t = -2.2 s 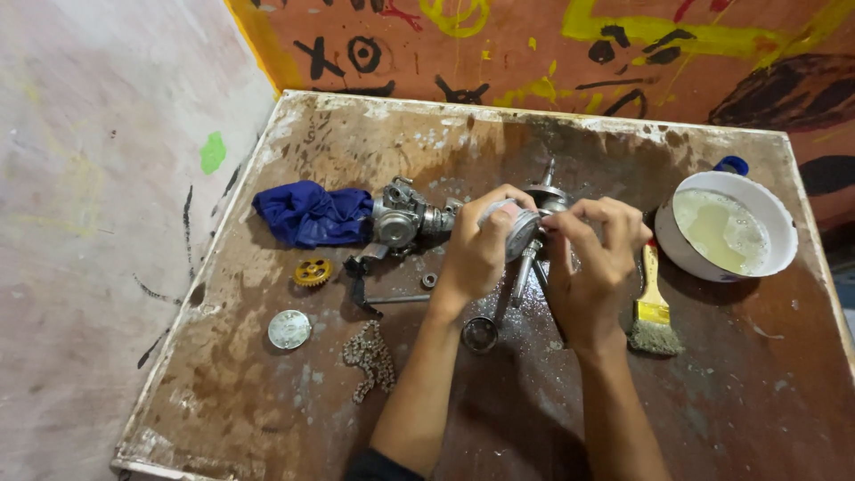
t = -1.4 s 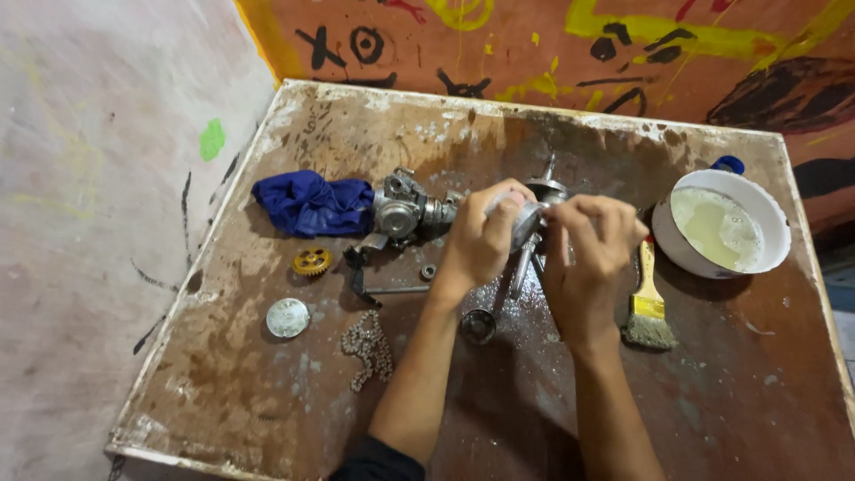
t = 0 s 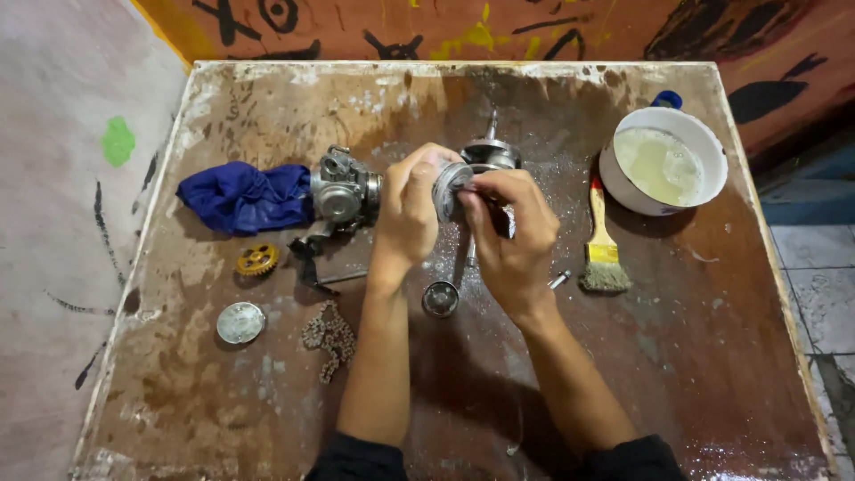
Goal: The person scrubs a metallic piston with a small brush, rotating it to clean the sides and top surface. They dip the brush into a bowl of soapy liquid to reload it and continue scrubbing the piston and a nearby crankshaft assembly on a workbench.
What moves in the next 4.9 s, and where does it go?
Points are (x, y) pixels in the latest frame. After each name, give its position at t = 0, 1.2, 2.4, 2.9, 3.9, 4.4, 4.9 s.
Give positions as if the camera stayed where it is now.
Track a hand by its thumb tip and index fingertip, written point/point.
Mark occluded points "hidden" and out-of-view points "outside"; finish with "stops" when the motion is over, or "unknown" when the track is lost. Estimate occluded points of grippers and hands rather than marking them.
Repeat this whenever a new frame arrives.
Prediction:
silver metal piston: (448, 190) (454, 188) (436, 167) (449, 178) (465, 180) (428, 181) (449, 176)
small brown sandpaper piece: (478, 196) hidden (437, 181) (442, 197) (470, 202) (528, 206) (549, 193)
left hand: (428, 154)/(456, 172) (424, 157)/(463, 165) (383, 136)/(446, 151) (403, 145)/(451, 169) (428, 152)/(473, 167) (381, 143)/(434, 155) (463, 156)/(450, 146)
right hand: (467, 191)/(478, 179) (479, 162)/(474, 148) (440, 205)/(427, 173) (439, 220)/(431, 196) (472, 205)/(472, 195) (533, 190)/(540, 182) (569, 167)/(569, 167)

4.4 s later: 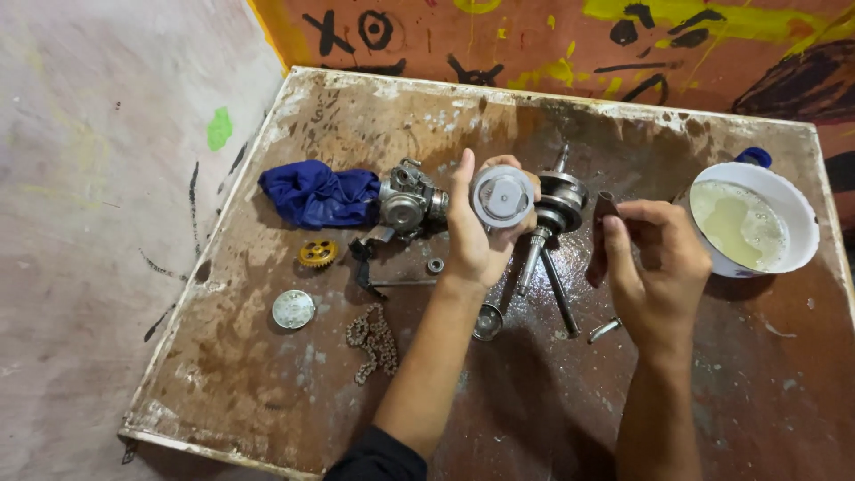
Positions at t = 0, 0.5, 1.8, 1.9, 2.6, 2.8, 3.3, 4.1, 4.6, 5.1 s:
silver metal piston: (502, 196) (524, 194) (536, 176) (534, 180) (514, 191) (517, 187) (522, 183) (526, 186) (527, 186) (519, 192)
small brown sandpaper piece: (601, 234) (623, 225) (560, 183) (555, 179) (624, 161) (647, 155) (571, 197) (589, 215) (596, 218) (607, 205)
left hand: (464, 154)/(514, 172) (542, 176)/(530, 165) (502, 140)/(555, 161) (497, 145)/(547, 158) (491, 150)/(533, 167) (495, 144)/(535, 165) (574, 199)/(551, 163) (567, 202)/(550, 167) (577, 211)/(555, 168) (572, 199)/(545, 160)
right hand: (609, 219)/(618, 212) (649, 202)/(649, 202) (672, 142)/(646, 124) (571, 153)/(554, 139) (602, 165)/(590, 142) (651, 176)/(644, 141) (581, 193)/(603, 190) (562, 216)/(591, 201) (592, 223)/(610, 214) (602, 216)/(617, 205)

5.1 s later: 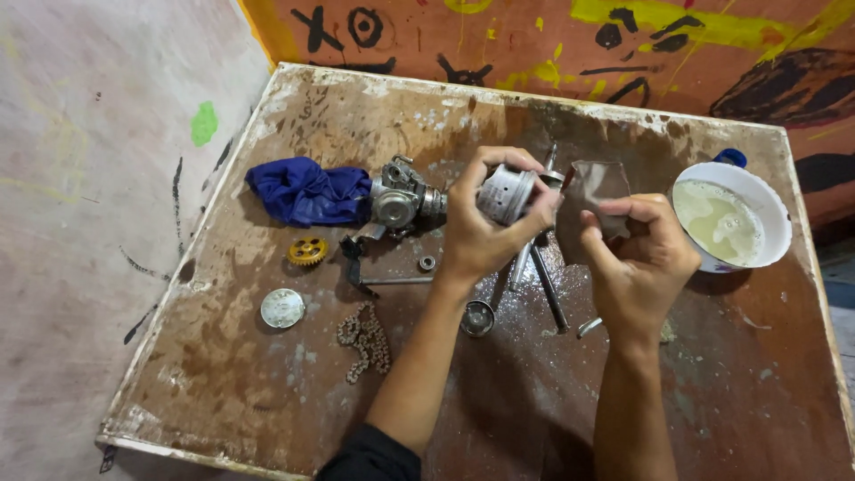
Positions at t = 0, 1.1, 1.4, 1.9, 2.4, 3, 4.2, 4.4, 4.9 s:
silver metal piston: (506, 195) (498, 178) (508, 180) (510, 201) (517, 191) (538, 156) (536, 172) (534, 172) (520, 138)
small brown sandpaper piece: (592, 207) (545, 187) (522, 176) (521, 190) hidden hidden hidden hidden hidden
left hand: (558, 201)/(532, 164) (533, 177)/(517, 155) (480, 152)/(529, 180) (495, 158)/(532, 175) (506, 158)/(541, 191) (512, 118)/(550, 155) (524, 143)/(553, 163) (511, 134)/(542, 166) (486, 110)/(538, 113)
right hand: (587, 218)/(601, 207) (548, 211)/(545, 175) (518, 214)/(519, 181) (527, 231)/(511, 187) (569, 213)/(558, 166) (630, 165)/(609, 118) (562, 184)/(562, 129) (549, 191)/(543, 143) (607, 159)/(599, 120)

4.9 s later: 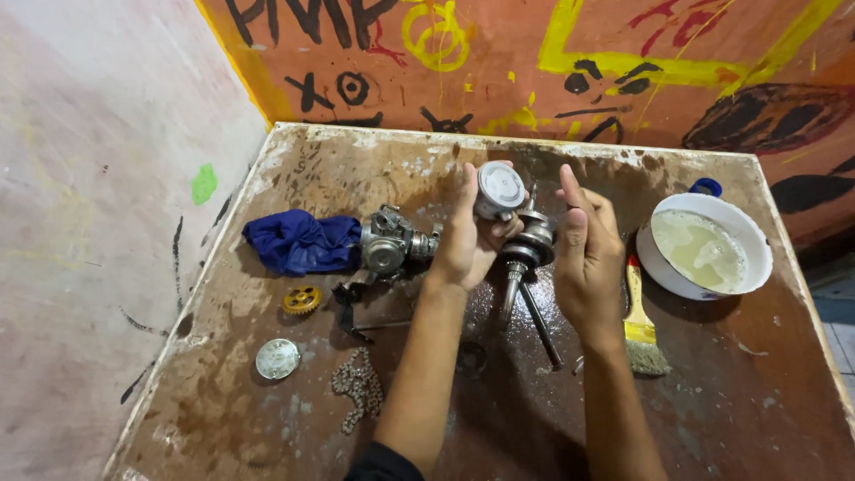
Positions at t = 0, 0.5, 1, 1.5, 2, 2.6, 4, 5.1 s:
silver metal piston: (498, 190) (495, 215) (509, 222) (523, 227) (522, 226) (514, 221) (517, 231) (519, 232)
small brown sandpaper piece: hidden (546, 232) (536, 250) (544, 254) (553, 246) (541, 238) (542, 252) (543, 249)
left hand: (465, 167)/(513, 167) (464, 174)/(511, 199) (483, 186)/(518, 207) (504, 200)/(525, 212) (504, 198)/(523, 210) (490, 195)/(515, 205) (497, 213)/(516, 211) (498, 207)/(523, 225)
right hand: (576, 207)/(566, 172) (532, 230)/(537, 213) (513, 243)/(520, 238) (532, 240)/(540, 236) (533, 235)/(544, 237) (528, 243)/(526, 234) (534, 260)/(528, 268) (538, 247)/(544, 242)

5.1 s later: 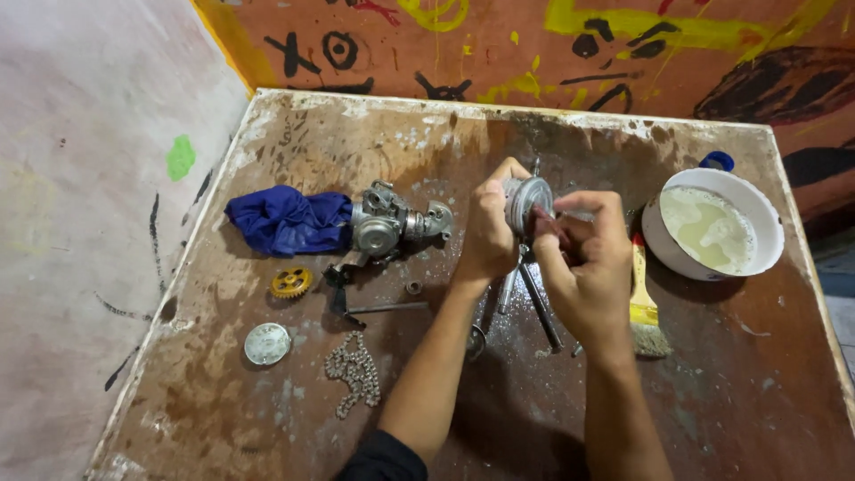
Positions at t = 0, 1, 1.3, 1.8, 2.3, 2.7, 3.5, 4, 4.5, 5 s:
silver metal piston: (526, 207) (536, 219) (539, 218) (532, 218) (511, 208) (523, 206) (553, 223) (534, 214) (538, 220) (528, 242)
small brown sandpaper piece: (553, 227) (569, 236) (572, 235) (561, 249) (609, 230) (607, 223) (598, 224) (569, 233) (583, 233) (566, 242)
left hand: (505, 180)/(530, 200) (505, 200)/(540, 201) (502, 202)/(541, 198) (500, 201)/(535, 197) (465, 178)/(523, 193) (477, 164)/(541, 195) (522, 185)/(561, 201) (497, 171)/(548, 202) (511, 170)/(551, 211) (509, 187)/(545, 223)
right hand: (547, 225)/(554, 219) (545, 232)/(553, 226) (546, 235)/(557, 224) (542, 243)/(559, 231) (590, 221)/(600, 217) (591, 216)/(601, 210) (580, 212)/(592, 204) (567, 222)/(577, 212) (571, 223)/(575, 215) (567, 238)/(573, 229)

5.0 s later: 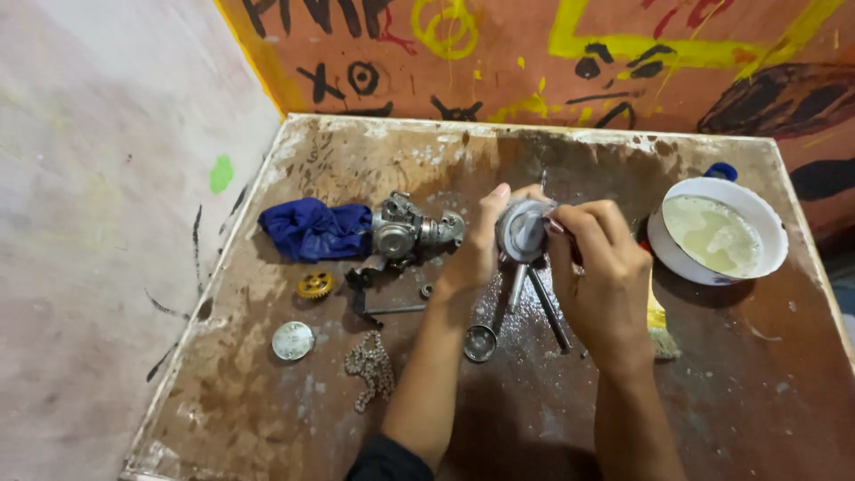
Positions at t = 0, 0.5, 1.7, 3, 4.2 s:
silver metal piston: (524, 230) (522, 230) (511, 227) (490, 223) (469, 214)
small brown sandpaper piece: (554, 224) (564, 247) (541, 220) (496, 238) (471, 238)
left hand: (506, 181)/(538, 213) (501, 185)/(534, 221) (485, 177)/(531, 216) (456, 183)/(493, 211) (433, 182)/(478, 197)
right hand: (555, 221)/(560, 213) (551, 235)/(563, 224) (548, 231)/(548, 200) (511, 264)/(498, 222) (492, 257)/(473, 225)

